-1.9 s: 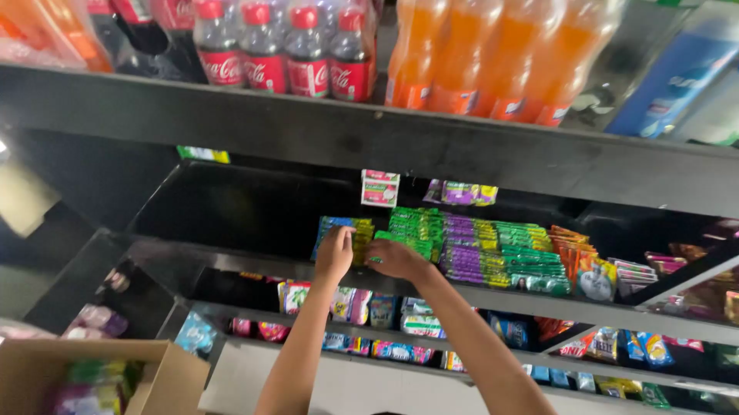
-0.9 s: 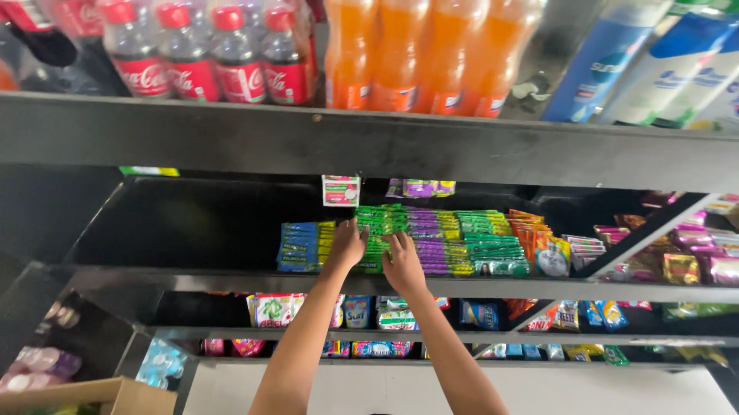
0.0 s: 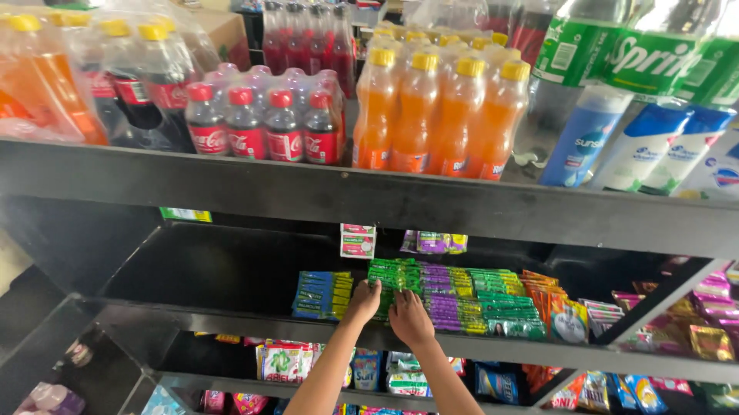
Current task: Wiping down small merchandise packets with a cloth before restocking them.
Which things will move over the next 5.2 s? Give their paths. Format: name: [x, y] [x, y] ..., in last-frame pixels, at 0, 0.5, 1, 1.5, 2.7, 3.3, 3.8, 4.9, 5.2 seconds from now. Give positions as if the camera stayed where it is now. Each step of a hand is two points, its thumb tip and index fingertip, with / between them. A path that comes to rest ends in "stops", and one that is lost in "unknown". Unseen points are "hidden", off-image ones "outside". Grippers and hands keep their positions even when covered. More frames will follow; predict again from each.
stack of blue and yellow sachets: [323, 295] [323, 295] [332, 290] [351, 294] [334, 291] [334, 292] [334, 292] [349, 292] [346, 289]
left hand: [380, 281]/[374, 283] [322, 262]/[319, 260] [313, 251]/[313, 253] [344, 256]/[344, 256] [329, 279]/[319, 273] [318, 364]/[314, 346] [344, 347]/[345, 339] [360, 283]/[352, 267] [358, 277]/[351, 262]
right hand: [392, 306]/[397, 288] [383, 300]/[384, 288] [350, 297]/[352, 286] [385, 284]/[378, 276] [341, 300]/[344, 290] [348, 359]/[345, 338] [407, 329]/[400, 316] [380, 276]/[387, 259] [378, 278]/[385, 264]

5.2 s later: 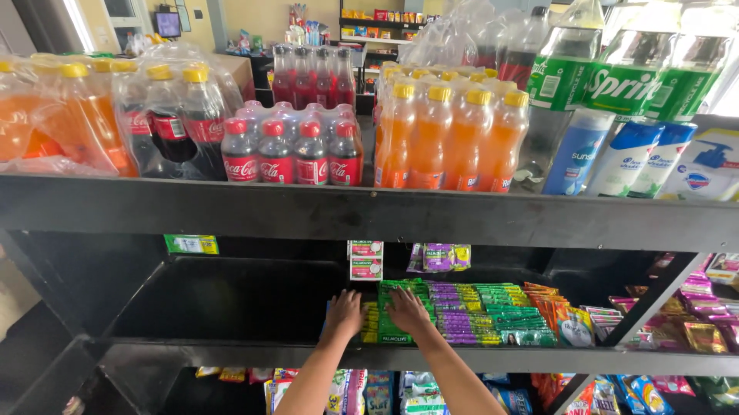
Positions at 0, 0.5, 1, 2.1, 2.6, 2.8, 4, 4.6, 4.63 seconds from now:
left hand: [366, 306]/[358, 291] [374, 315]/[367, 301] outside outside outside outside outside outside outside
right hand: [386, 306]/[392, 291] [385, 316]/[392, 301] outside outside outside outside outside outside outside

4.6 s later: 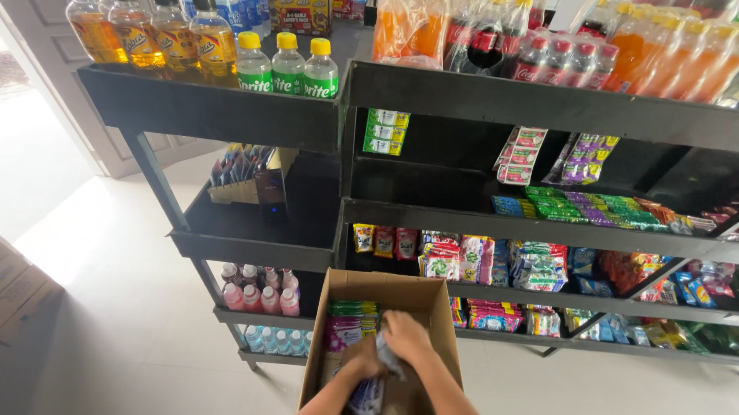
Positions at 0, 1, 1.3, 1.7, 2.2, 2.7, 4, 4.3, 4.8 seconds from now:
bundle of white Gard sachets: [374, 371] outside outside outside outside outside outside hidden hidden
left hand: [389, 371]/[377, 347] outside/[465, 390] outside outside outside outside unknown
right hand: [387, 331]/[387, 316] outside/[491, 397] outside outside outside outside unknown

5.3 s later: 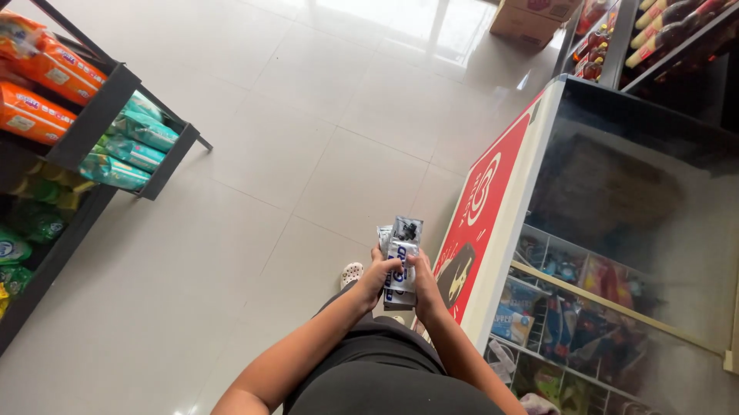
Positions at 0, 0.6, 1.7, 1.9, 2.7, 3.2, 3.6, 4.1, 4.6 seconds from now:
bundle of white Gard sachets: [400, 262] [447, 298] [551, 336] [570, 359] [550, 372] stops
grey wiping cloth: [535, 405] [535, 405] [535, 405] [535, 405] outside outside outside outside outside
left hand: [400, 265]/[389, 244] [450, 303]/[426, 270] [533, 347]/[563, 312] [541, 368]/[581, 338] [528, 371]/[541, 369] outside outside outside outside
right hand: [411, 258]/[405, 246] [460, 296]/[451, 287] [524, 361]/[536, 364] [520, 378]/[536, 389] outside outside outside outside outside

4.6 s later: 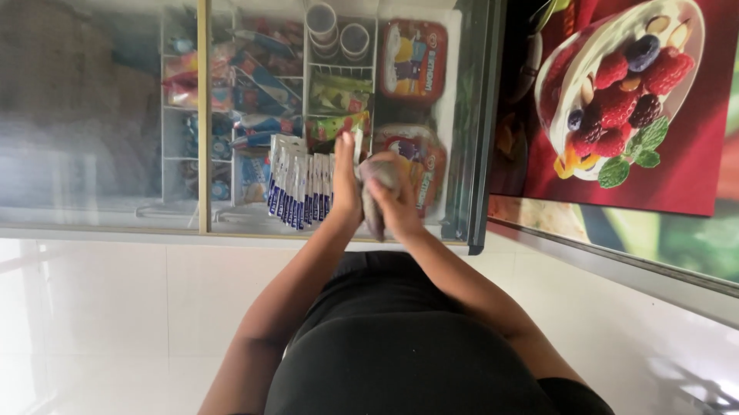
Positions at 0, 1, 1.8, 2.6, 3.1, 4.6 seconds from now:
grey wiping cloth: [376, 191] [475, 180] [400, 196] [400, 190] [399, 203] [438, 199]
single white Gard sachet: [357, 161] [412, 193] [434, 188] stops
single white Gard sachet: hidden [357, 179] [383, 200] [385, 183] [372, 189] [416, 188]
left hand: [350, 136]/[361, 143] [407, 182]/[388, 166] [385, 186]/[386, 187] [364, 161]/[382, 135] [377, 167]/[377, 165] [418, 196]/[404, 159]
right hand: [374, 181]/[377, 165] [492, 164]/[518, 147] [395, 181]/[404, 167] [395, 164]/[395, 152] [387, 192]/[391, 178] [438, 178]/[443, 165]

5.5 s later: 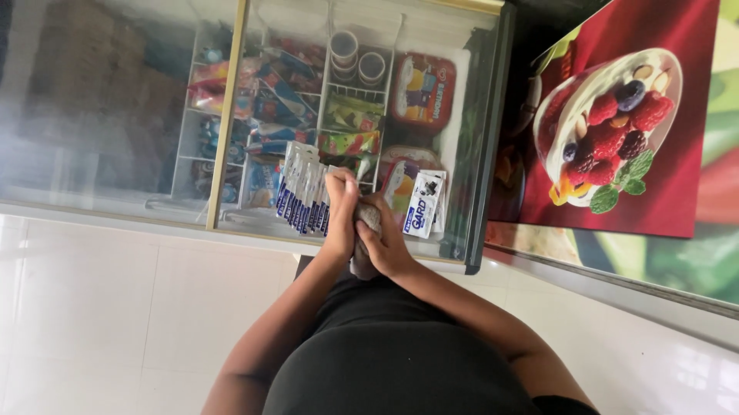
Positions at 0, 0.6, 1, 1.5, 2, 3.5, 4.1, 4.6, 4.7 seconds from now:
grey wiping cloth: [366, 234] [380, 207] [374, 229] [390, 202] [397, 196] [407, 204] [307, 213] [295, 227] [303, 241]
single white Gard sachet: [350, 198] [367, 175] [361, 180] [377, 189] [393, 175] [430, 202] stops
single white Gard sachet: hidden [342, 199] [342, 199] [342, 199] [342, 199] [353, 202] [298, 165] [301, 177] [300, 180]
left hand: [352, 185]/[360, 180] [359, 164]/[368, 150] [362, 173]/[367, 173] [368, 176]/[385, 173] [382, 164]/[407, 157] [355, 204]/[343, 165] [293, 153]/[319, 138] [301, 174]/[321, 155] [302, 172]/[314, 156]
right hand: [361, 219]/[365, 199] [373, 192]/[371, 182] [362, 238]/[367, 212] [386, 190]/[395, 171] [389, 196]/[399, 182] [404, 190]/[412, 180] [306, 197]/[316, 182] [292, 217]/[307, 203] [293, 235]/[306, 224]

